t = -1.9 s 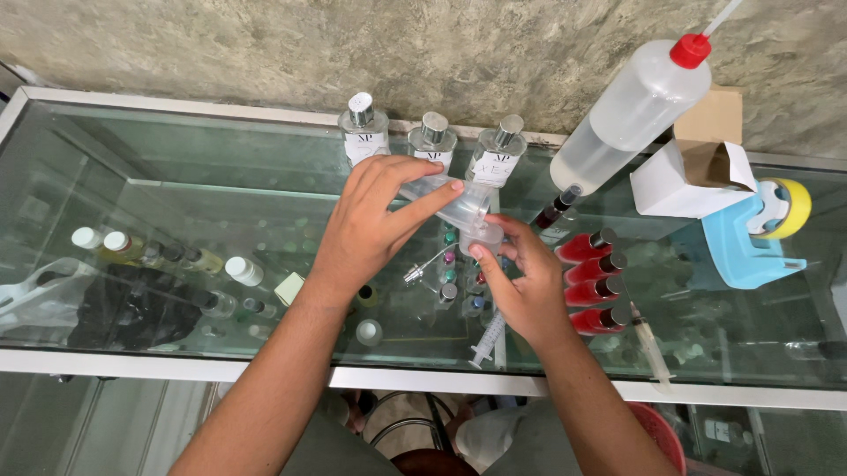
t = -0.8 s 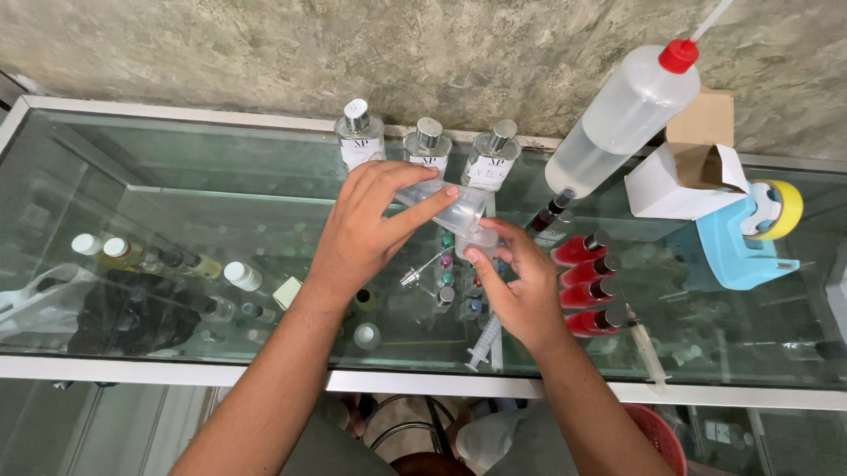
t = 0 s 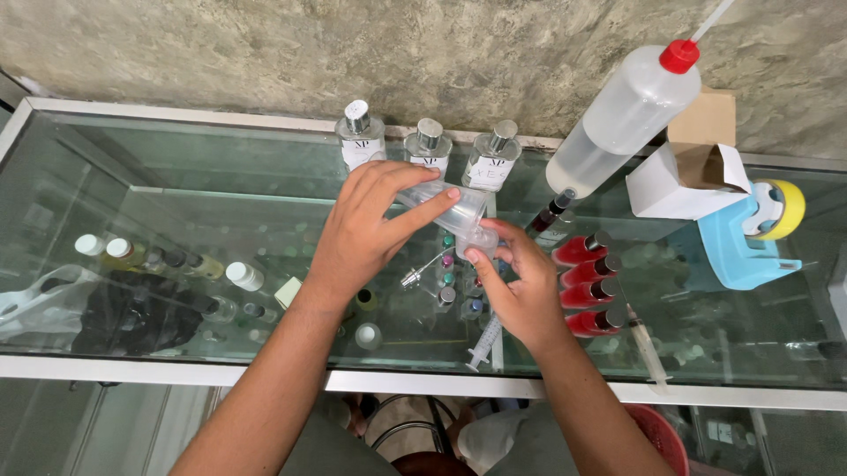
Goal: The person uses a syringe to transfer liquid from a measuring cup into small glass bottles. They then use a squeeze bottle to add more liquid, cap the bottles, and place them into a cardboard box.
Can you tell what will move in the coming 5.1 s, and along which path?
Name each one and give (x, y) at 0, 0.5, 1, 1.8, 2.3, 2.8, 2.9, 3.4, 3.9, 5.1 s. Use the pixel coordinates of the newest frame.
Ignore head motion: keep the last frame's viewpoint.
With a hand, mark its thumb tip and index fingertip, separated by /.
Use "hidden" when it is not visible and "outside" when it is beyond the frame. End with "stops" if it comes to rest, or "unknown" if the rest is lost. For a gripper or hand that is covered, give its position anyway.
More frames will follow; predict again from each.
clear plastic measuring cup: (443, 205) (443, 204) (443, 206) (444, 207) (448, 210) (405, 205) (382, 212) (324, 209) (545, 130) (539, 170)
small frosted glass bottle: (476, 243) (477, 242) (477, 243) (477, 244) (479, 244) (473, 243) (464, 248) (398, 249) hidden hidden
left hand: (432, 208)/(455, 193) (432, 207)/(455, 192) (433, 208)/(456, 194) (429, 204)/(462, 196) (433, 202)/(466, 197) (415, 236)/(393, 182) (398, 241)/(372, 191) (350, 231)/(306, 177) (543, 163)/(538, 82) (532, 194)/(518, 134)
right hand: (476, 258)/(484, 223) (475, 257)/(484, 223) (474, 257)/(485, 222) (472, 259)/(485, 224) (473, 258)/(486, 224) (468, 256)/(475, 224) (463, 256)/(472, 226) (402, 261)/(398, 234) (411, 261)/(413, 223) (683, 362)/(699, 333)

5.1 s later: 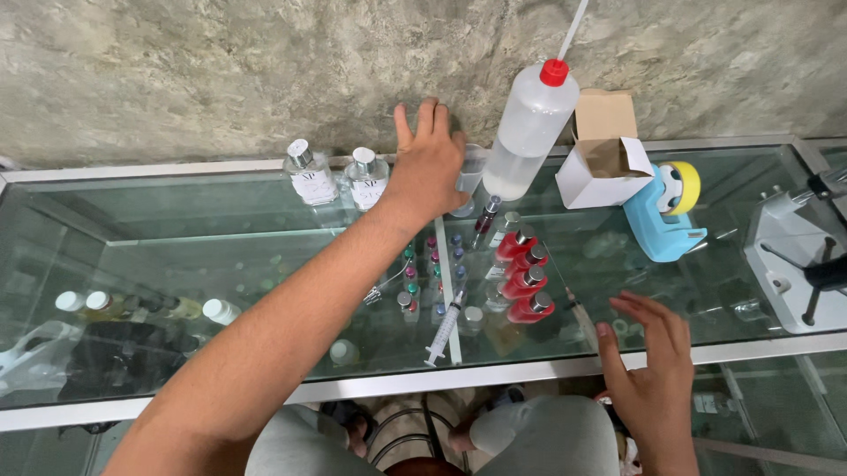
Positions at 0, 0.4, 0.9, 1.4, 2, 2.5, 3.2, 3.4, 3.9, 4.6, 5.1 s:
clear plastic syringe: (445, 331) (445, 331) (457, 342) (621, 332) (624, 316) (612, 314) stops
yellowish syringe with long needle: (585, 324) (585, 324) (585, 324) (585, 324) (585, 324) (595, 330) (617, 326) (553, 317) (464, 309) stops
slim vial of dark red liquid: (483, 222) (483, 222) (483, 222) (483, 222) (483, 222) (483, 222) (490, 229) (477, 229) (435, 310) (436, 316) (434, 322)
black spray top with clear cap: (491, 206) (491, 206) (491, 206) (491, 206) (491, 206) (491, 206) (464, 248) (455, 262) (431, 300) (437, 305) (432, 314)
left hand: (467, 201)/(445, 151) (468, 195)/(460, 171) (398, 321)/(398, 311) (437, 342)/(439, 337) (452, 329)/(458, 317) (489, 224)/(501, 185) (496, 220)/(492, 213) (484, 229)/(479, 214) (436, 315)/(439, 299) (441, 321)/(437, 291) (440, 328)/(435, 294)
right hand: (603, 329)/(613, 301) (462, 375)/(455, 345) (440, 382)/(446, 360) (620, 356)/(617, 342) (621, 338)/(628, 319) (598, 339)/(595, 326) (625, 355)/(588, 340) (552, 334)/(524, 356) (434, 325)/(456, 326) (429, 321)/(454, 327) (433, 330)/(460, 332)

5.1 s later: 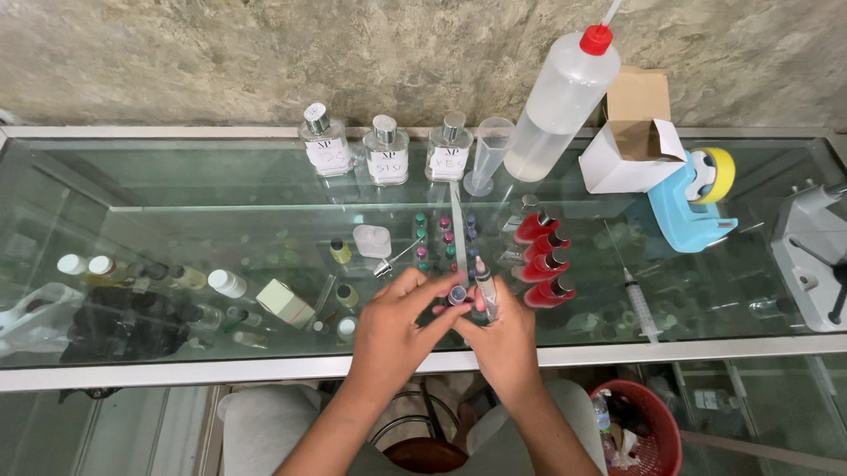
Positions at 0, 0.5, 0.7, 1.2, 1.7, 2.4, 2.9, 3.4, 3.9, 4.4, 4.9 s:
yellowish syringe with long needle: (487, 292) (488, 289) (489, 290) (489, 291) (488, 294) (488, 295) (488, 296) (536, 322) (628, 269) (557, 250) (486, 254)
black spray top with clear cap: (457, 295) (460, 291) (462, 289) (452, 238) (463, 248) (460, 250) stops
left hand: (464, 309)/(461, 274) (450, 309)/(461, 262) (464, 305)/(468, 274) (456, 257)/(456, 230) (453, 261)/(457, 250) (443, 263)/(465, 245) (432, 253)/(447, 240) (443, 318)/(443, 279) (467, 313)/(459, 282) stops
right hand: (453, 312)/(481, 315) (451, 312)/(479, 313) (450, 313)/(483, 314) (443, 307)/(480, 310) (443, 309)/(483, 315) (445, 308)/(477, 312) (444, 311)/(473, 305) (549, 336)/(522, 337) (658, 263)/(663, 267) (584, 248)/(568, 258) (503, 232)/(487, 250)

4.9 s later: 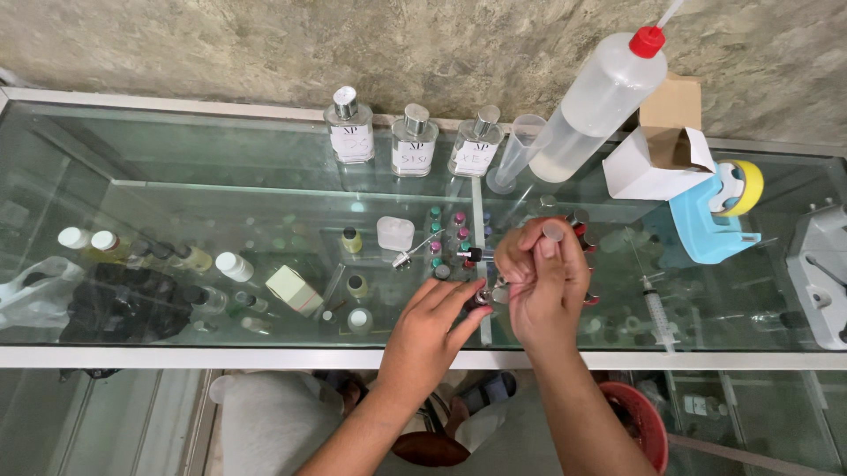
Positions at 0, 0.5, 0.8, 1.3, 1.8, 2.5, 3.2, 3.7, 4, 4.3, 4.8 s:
yellowish syringe with long needle: (529, 258) (614, 271) (646, 271) (476, 306) (497, 312) stops
slim vial of dark red liquid: (479, 297) (476, 297) (437, 292) (362, 286) (391, 291) (486, 282) (490, 289) (484, 291) stops
black spray top with clear cap: (482, 254) (482, 254) (482, 254) (482, 254) (475, 257) (535, 272) (519, 272) (505, 271) (507, 277) (513, 281) (502, 282)
left hand: (489, 314)/(484, 281) (486, 314)/(480, 278) (455, 310)/(444, 272) (377, 298)/(364, 269) (405, 305)/(398, 267) (495, 298)/(498, 263) (498, 299)/(499, 275) (491, 299)/(499, 275) (492, 302)/(499, 273) (497, 307)/(503, 280) (493, 304)/(495, 282)
right hand: (544, 235)/(523, 253) (657, 272)/(625, 271) (727, 291)/(696, 263) (508, 333)/(499, 315) (485, 272)/(469, 245) (536, 270)/(531, 263) (507, 280)/(502, 266) (509, 287)/(516, 234) (512, 294)/(514, 266) (507, 298)/(530, 279) (512, 296)/(510, 278)

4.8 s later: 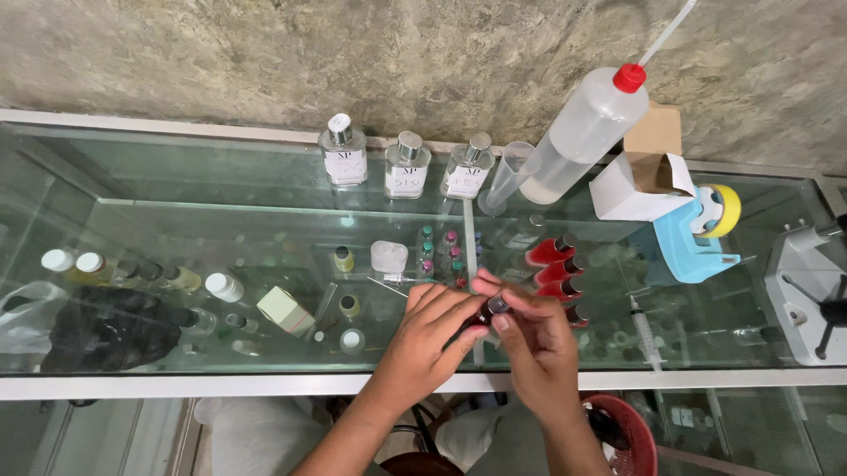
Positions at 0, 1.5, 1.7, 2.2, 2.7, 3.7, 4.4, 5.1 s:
small frosted glass bottle: (388, 257) (388, 257) (388, 257) (388, 257) (388, 257) (383, 262) (409, 252) (426, 242)
yellowish syringe with long needle: (488, 340) (488, 340) (488, 340) (484, 334) (478, 345) (490, 182) (481, 187) (447, 175)
slim vial of dark red liquid: (476, 320) (499, 346) (493, 286) (510, 230) (518, 231) hidden hidden (514, 217)
black spray top with clear cap: (494, 307) (522, 330) (503, 262) (522, 214) (531, 215) hidden hidden (523, 207)
left hand: (486, 329)/(487, 305) (508, 363)/(521, 325) (507, 299)/(504, 283) (526, 231)/(509, 233) (523, 240)/(514, 209) (388, 275)/(380, 248) (415, 268)/(412, 241) (430, 260)/(428, 235)
right hand: (504, 320)/(502, 303) (537, 364)/(491, 299) (535, 390)/(516, 345) (470, 351)/(475, 318) (475, 359)/(478, 339) (559, 137)/(516, 166) (518, 151)/(483, 176) (473, 142)/(448, 145)

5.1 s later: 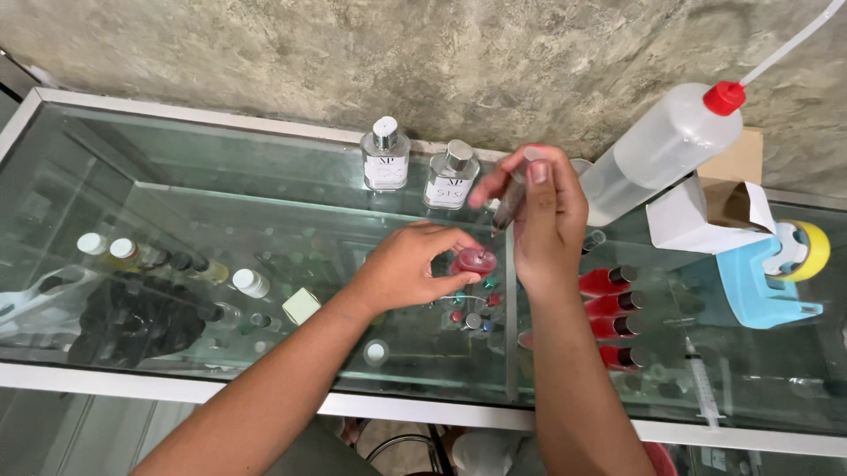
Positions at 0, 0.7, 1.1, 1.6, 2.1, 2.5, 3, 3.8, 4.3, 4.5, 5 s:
yellowish syringe with long needle: (511, 197) (548, 193) (565, 193) (529, 198) (538, 203) (541, 207) (556, 207) (566, 207) (578, 223) (577, 224) (561, 233)
right hand: (545, 163)/(513, 163) (587, 168)/(549, 173) (617, 167)/(551, 207) (544, 164)/(528, 155) (561, 170)/(557, 127) (592, 160)/(561, 170) (614, 160)/(574, 167) (651, 169)/(599, 168) (667, 194)/(578, 210) (650, 200)/(587, 206) (613, 202)/(606, 175)

